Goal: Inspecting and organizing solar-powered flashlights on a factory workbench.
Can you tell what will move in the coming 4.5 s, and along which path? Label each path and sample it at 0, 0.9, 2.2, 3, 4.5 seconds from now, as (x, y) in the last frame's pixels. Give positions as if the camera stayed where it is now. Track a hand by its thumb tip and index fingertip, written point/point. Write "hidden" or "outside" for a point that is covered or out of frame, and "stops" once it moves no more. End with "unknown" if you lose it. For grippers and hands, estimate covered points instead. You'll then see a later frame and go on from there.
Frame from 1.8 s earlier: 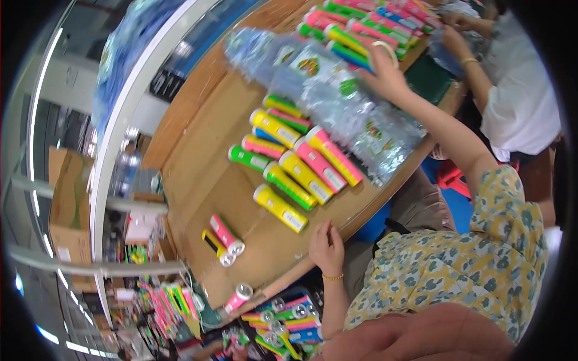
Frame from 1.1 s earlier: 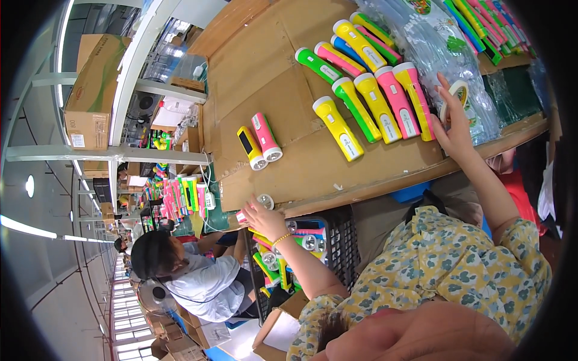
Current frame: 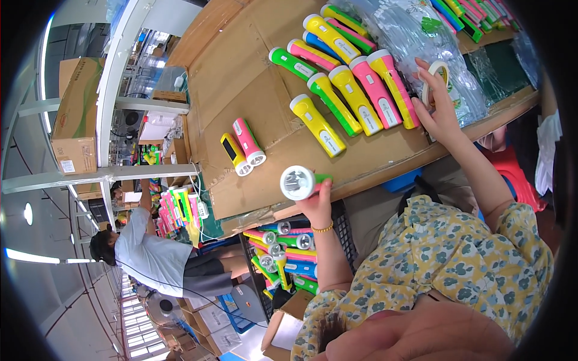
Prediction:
pink and green solar flashlight: (305, 182) (284, 173) stops
left hand: (326, 180)/(308, 174) (262, 176)/(275, 160) (265, 171)/(276, 157) (266, 172)/(282, 159) (267, 174)/(277, 158)

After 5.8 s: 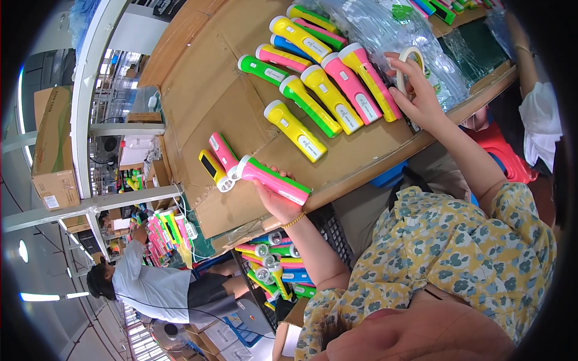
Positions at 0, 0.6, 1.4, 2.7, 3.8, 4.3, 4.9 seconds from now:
pink and green solar flashlight: (275, 180) (294, 198) (298, 195) (299, 193) (308, 181) (302, 192) (309, 182)
left hand: (254, 181)/(262, 165) (294, 207)/(278, 186) (275, 204)/(279, 178) (281, 193)/(292, 164) (296, 192)/(301, 166) (291, 202)/(301, 163) (302, 195)/(299, 165)

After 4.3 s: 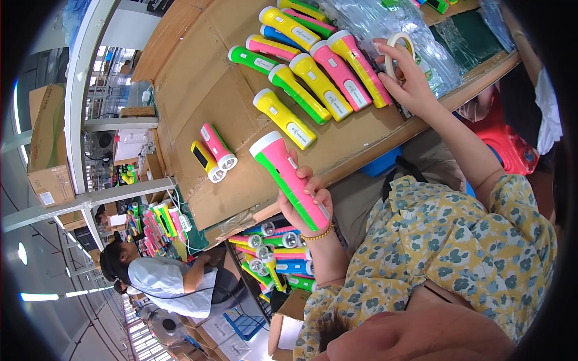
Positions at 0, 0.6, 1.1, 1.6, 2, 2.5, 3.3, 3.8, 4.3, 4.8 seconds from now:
pink and green solar flashlight: (291, 181) (298, 171) (304, 162) (304, 162) (302, 168) (311, 177) (315, 178) (302, 179) stops
left hand: (280, 193)/(291, 152) (292, 185)/(288, 154) (309, 179)/(284, 151) (306, 177)/(287, 150) (295, 184)/(293, 156) (299, 187)/(312, 149) (291, 174)/(307, 153) (280, 173)/(296, 155) stops

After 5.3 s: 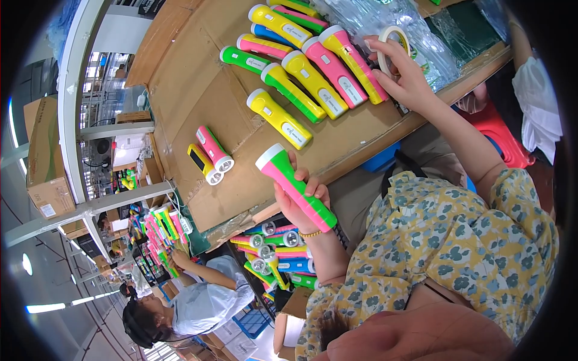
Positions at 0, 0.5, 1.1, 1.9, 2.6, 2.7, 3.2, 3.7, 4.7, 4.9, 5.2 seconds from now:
roll of white masking tape: (394, 50) (393, 50) (393, 51) (393, 49) (392, 48) (392, 48) (392, 49) (388, 50) (393, 52) (392, 57) (375, 115)
pink and green solar flashlight: (297, 188) (293, 184) (300, 176) (296, 169) (297, 190) (294, 195) (296, 209) (270, 269) (315, 175) (306, 180) (312, 173)
left hand: (274, 184)/(290, 153) (271, 181)/(288, 149) (300, 178)/(285, 153) (296, 178)/(276, 159) (314, 185)/(282, 169) (317, 181)/(285, 172) (320, 190)/(278, 179) (251, 287)/(229, 272) (296, 180)/(307, 149) (281, 184)/(311, 145) (292, 176)/(301, 154)
right hand: (379, 73)/(369, 44) (379, 73)/(368, 45) (379, 74)/(368, 45) (379, 73)/(368, 44) (378, 72)/(369, 43) (378, 72)/(369, 43) (378, 73)/(368, 45) (376, 74)/(364, 45) (378, 75)/(372, 55) (380, 87)/(375, 80) (379, 130)/(366, 123)

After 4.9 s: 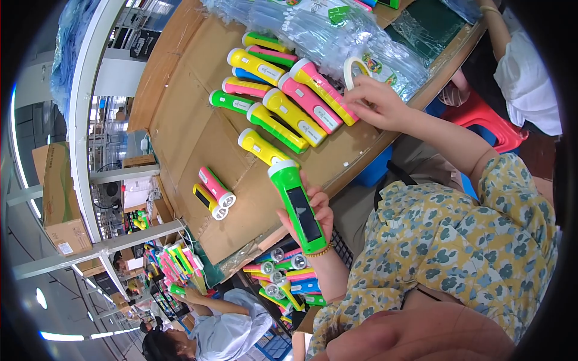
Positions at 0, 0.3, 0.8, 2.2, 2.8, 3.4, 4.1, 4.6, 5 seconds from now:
roll of white masking tape: (358, 77) (349, 137) (347, 159) (336, 167) (334, 166) (334, 172) (341, 176) (338, 156) (376, 105)
pink and green solar flashlight: (299, 207) (304, 199) (321, 189) (311, 181) (311, 183) (311, 187) (312, 189) (303, 182) (346, 110)
left hand: (276, 214)/(300, 174) (287, 205)/(293, 183) (317, 193)/(310, 173) (327, 187)/(294, 178) (324, 189)/(293, 183) (311, 198)/(294, 183) (328, 188)/(298, 181) (296, 178)/(274, 166) (261, 177)/(244, 166)
right hand: (352, 108)/(345, 103) (356, 151)/(343, 146) (343, 184)/(319, 166) (331, 185)/(334, 180) (328, 188)/(332, 180) (327, 190)/(328, 177) (334, 190)/(330, 180) (335, 183)/(323, 151) (366, 135)/(360, 97)

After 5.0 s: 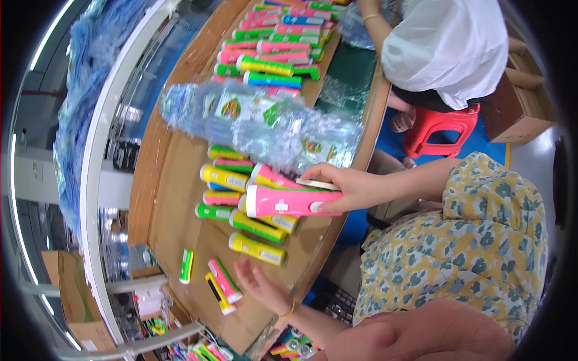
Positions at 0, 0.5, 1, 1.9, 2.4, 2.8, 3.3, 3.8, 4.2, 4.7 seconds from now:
roll of white masking tape: (318, 184) (352, 89) (328, 114) (286, 246) (298, 218) (305, 181) stops
pink and green solar flashlight: (294, 201) (322, 98) (324, 104) stops
pink and green solar flashlight: (225, 280) (217, 276) (218, 287) (310, 279) (268, 316) (249, 325) (276, 291) stops
left hand: (253, 272)/(237, 267) (226, 287)/(217, 291) (229, 293)/(223, 290) (313, 276)/(288, 263) (281, 326)/(260, 316) (251, 314)/(232, 325) (257, 300)/(262, 276) (259, 297)/(264, 275) (261, 292)/(265, 269) (261, 297)/(264, 271)
right hand: (319, 213)/(304, 183) (337, 111)/(334, 93) (325, 152)/(314, 130) (315, 264)/(284, 254) (306, 233)/(284, 211) (309, 194)/(293, 173) stops

